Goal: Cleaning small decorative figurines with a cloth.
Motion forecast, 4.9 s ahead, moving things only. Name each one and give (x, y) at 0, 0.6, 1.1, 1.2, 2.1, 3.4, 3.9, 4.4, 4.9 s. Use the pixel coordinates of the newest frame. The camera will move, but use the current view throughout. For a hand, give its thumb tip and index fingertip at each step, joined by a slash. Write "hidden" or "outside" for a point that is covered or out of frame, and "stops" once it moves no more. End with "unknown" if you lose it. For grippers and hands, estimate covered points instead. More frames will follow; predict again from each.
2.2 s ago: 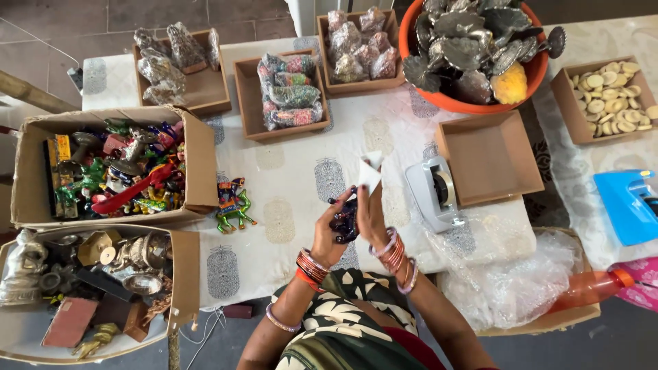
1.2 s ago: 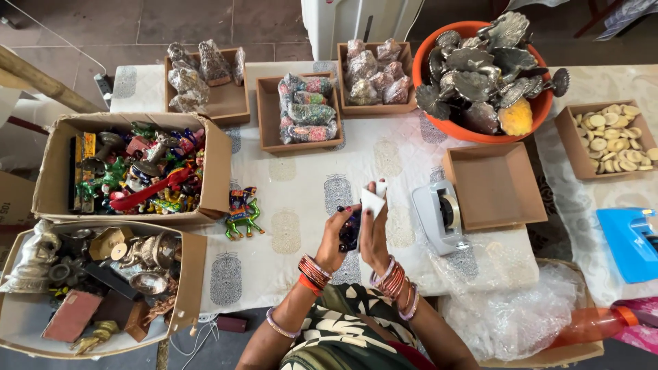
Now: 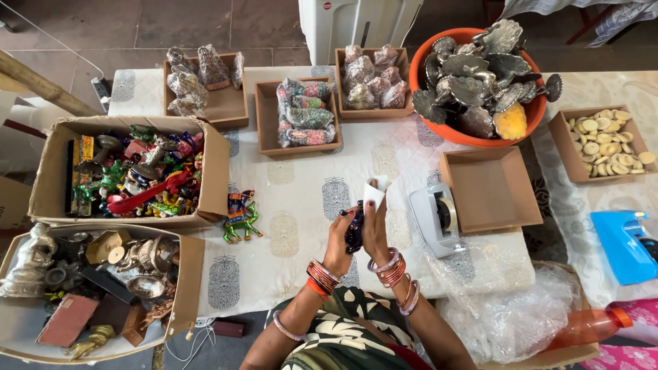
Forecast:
small white cloth: (373, 197) (361, 201) (355, 230) (362, 219) (362, 205) (354, 231) (355, 234) (366, 222) (368, 202)
left hand: (349, 214)/(361, 209) (338, 214)/(353, 212) (335, 212)/(346, 205) (345, 216)/(355, 210) (342, 217)/(347, 209) (341, 210)/(348, 209) (339, 211)/(346, 210) (343, 212)/(350, 209) (349, 217)/(349, 207)
right hand: (371, 202)/(378, 183) (376, 206)/(382, 196) (353, 239)/(355, 215) (361, 222)/(367, 200) (369, 213)/(353, 214) (349, 249)/(356, 221) (355, 248)/(353, 222) (364, 236)/(355, 219) (379, 219)/(360, 217)

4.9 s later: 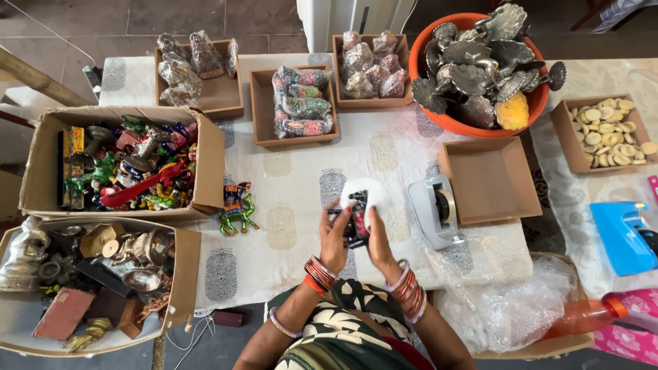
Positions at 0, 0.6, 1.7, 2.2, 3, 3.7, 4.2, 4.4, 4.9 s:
dark purple animal figurine with red saddle: (356, 220) (352, 217) (347, 226) (354, 224) (355, 220) (359, 222) (359, 224) (345, 212) (353, 215)
small white cloth: (364, 193) (364, 192) (362, 197) (372, 191) (364, 203) (362, 187) (361, 190) (365, 214) (366, 203)
left hand: (344, 208)/(344, 198) (339, 204)/(339, 198) (343, 208)/(349, 212) (341, 209)/(349, 211) (350, 210)/(348, 208) (352, 212)/(351, 211) (353, 214)/(351, 214) (337, 201)/(336, 201) (345, 203)/(343, 199)
right hand: (375, 210)/(356, 208) (366, 212)/(360, 204) (356, 204)/(364, 179) (371, 200)/(374, 182) (373, 199)/(372, 177) (379, 194)/(361, 188) (377, 200)/(357, 205) (364, 227)/(347, 232) (377, 220)/(353, 215)

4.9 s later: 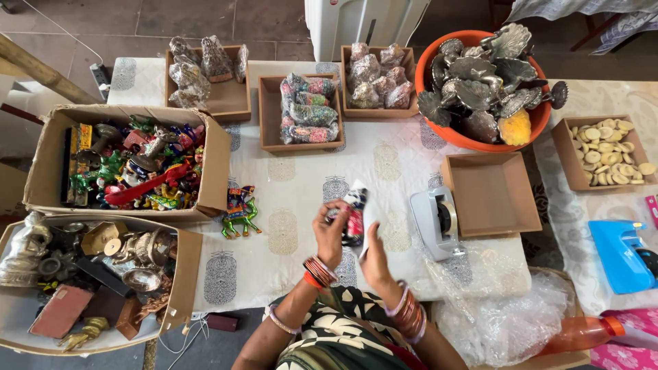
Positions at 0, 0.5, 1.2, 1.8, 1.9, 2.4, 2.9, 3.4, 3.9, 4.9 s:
dark purple animal figurine with red saddle: (354, 219) (358, 223) (345, 215) (337, 211) (347, 216) (340, 212) (335, 213) (336, 216) (338, 223) (328, 230)
small white cloth: (367, 208) (372, 199) (362, 215) (353, 229) (362, 221) (353, 229) (346, 236) (354, 228) (357, 226) (352, 210)
left hand: (347, 207)/(345, 203) (349, 214)/(351, 213) (341, 208)/(342, 202) (336, 204)/(339, 201) (342, 209)/(345, 206) (337, 206)/(341, 204) (332, 207)/(331, 200) (333, 207)/(334, 195) (334, 213)/(336, 202) (330, 226)/(332, 210)
right hand: (378, 225)/(354, 219) (382, 213)/(354, 212) (358, 235)/(342, 238) (350, 245)/(341, 239) (359, 233)/(352, 225) (352, 245)/(346, 234) (345, 249)/(344, 228) (348, 247)/(338, 246) (347, 239)/(340, 230) (350, 224)/(336, 228)

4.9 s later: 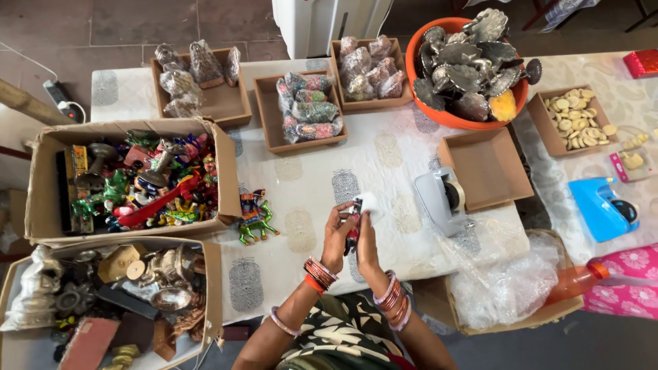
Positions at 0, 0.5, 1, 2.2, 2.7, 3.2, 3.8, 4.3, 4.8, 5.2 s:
dark purple animal figurine with red saddle: (353, 225) (374, 209) (382, 218) (401, 222) (387, 216) (369, 220) (360, 217) (357, 210) stops
small white cloth: (367, 203) (378, 189) (391, 194) (407, 191) (389, 186) (367, 191) (363, 202) (362, 192) (377, 192) (378, 213)
left hand: (355, 220)/(353, 205) (376, 204)/(374, 191) (381, 205)/(379, 197) (397, 205)/(395, 193) (382, 198)/(379, 189) (358, 189)/(372, 183) (353, 186)/(369, 188) (350, 186)/(359, 183) (351, 187)/(347, 191) (349, 184)/(357, 191)
right hand: (368, 217)/(353, 223) (383, 195)/(367, 208) (392, 202)/(384, 191) (422, 203)/(406, 187) (398, 192)/(378, 192) (380, 198)/(372, 177) (377, 206)/(362, 186) (372, 212)/(360, 192) (376, 210)/(370, 186) (381, 231)/(367, 209)

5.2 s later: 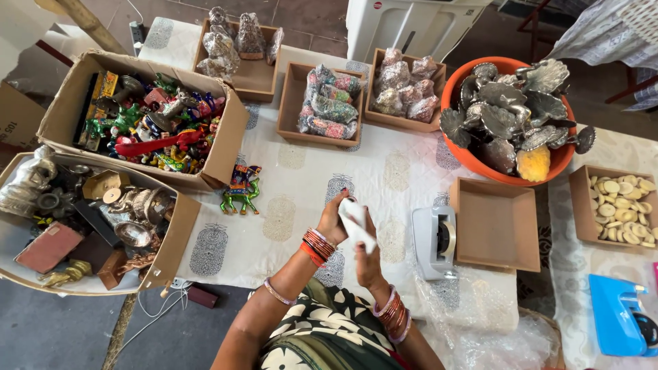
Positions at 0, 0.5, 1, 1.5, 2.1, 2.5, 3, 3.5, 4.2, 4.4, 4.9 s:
dark purple animal figurine with red saddle: (344, 213) (346, 212) (358, 216) (362, 217) (356, 207) (370, 219) (370, 222) (376, 221) (367, 212) (359, 206) (357, 204)
small white cloth: (357, 223) (359, 219) (374, 206) (378, 198) (370, 212) (363, 201) (373, 228) (377, 206) (377, 218) (366, 230) (363, 234)
left hand: (347, 188)/(352, 198) (341, 197)/(350, 196) (358, 202)/(358, 187) (359, 204)/(366, 194) (355, 202)/(357, 188) (373, 221)/(370, 201) (384, 228)/(375, 206) (387, 228)/(381, 207) (378, 215)/(372, 196) (370, 206)/(364, 188) (372, 206)/(363, 187)
right hand: (353, 241)/(348, 216) (350, 234)/(351, 211) (370, 219)/(361, 211) (375, 208)/(359, 208) (363, 224)/(351, 213) (383, 215)/(363, 214) (389, 221)/(370, 215) (391, 219)/(373, 208) (382, 227)/(362, 214) (374, 235)/(359, 222) (377, 236)/(359, 224)

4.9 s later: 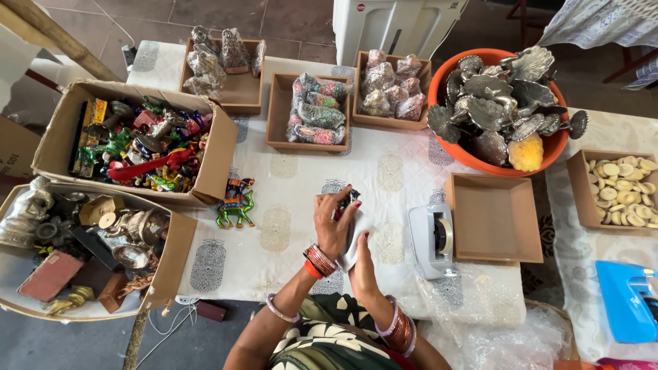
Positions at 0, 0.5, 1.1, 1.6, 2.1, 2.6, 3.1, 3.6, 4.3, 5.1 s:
dark purple animal figurine with red saddle: (345, 206) (352, 207) (344, 205) (352, 213) (354, 216) (358, 221) (356, 224) (347, 219) (346, 235) (340, 238)
small white cloth: (356, 235) (360, 236) (356, 234) (360, 235) (371, 219) (372, 216) (364, 217) (365, 238) (361, 217) (353, 215)
left hand: (360, 207)/(350, 188) (366, 207)/(359, 190) (359, 202)/(351, 187) (362, 212)/(359, 200) (357, 210)/(356, 199) (361, 214)/(359, 203) (349, 210)/(346, 200) (328, 199)/(332, 192) (345, 206)/(355, 203) (355, 233)/(357, 227)
right hand: (369, 236)/(351, 225) (373, 231)/(355, 219) (366, 235)/(349, 223) (373, 228)/(359, 217) (367, 220)/(361, 209) (372, 214)/(360, 207) (373, 212)/(347, 211) (382, 220)/(361, 213) (363, 236)/(358, 231) (355, 232)/(354, 205)

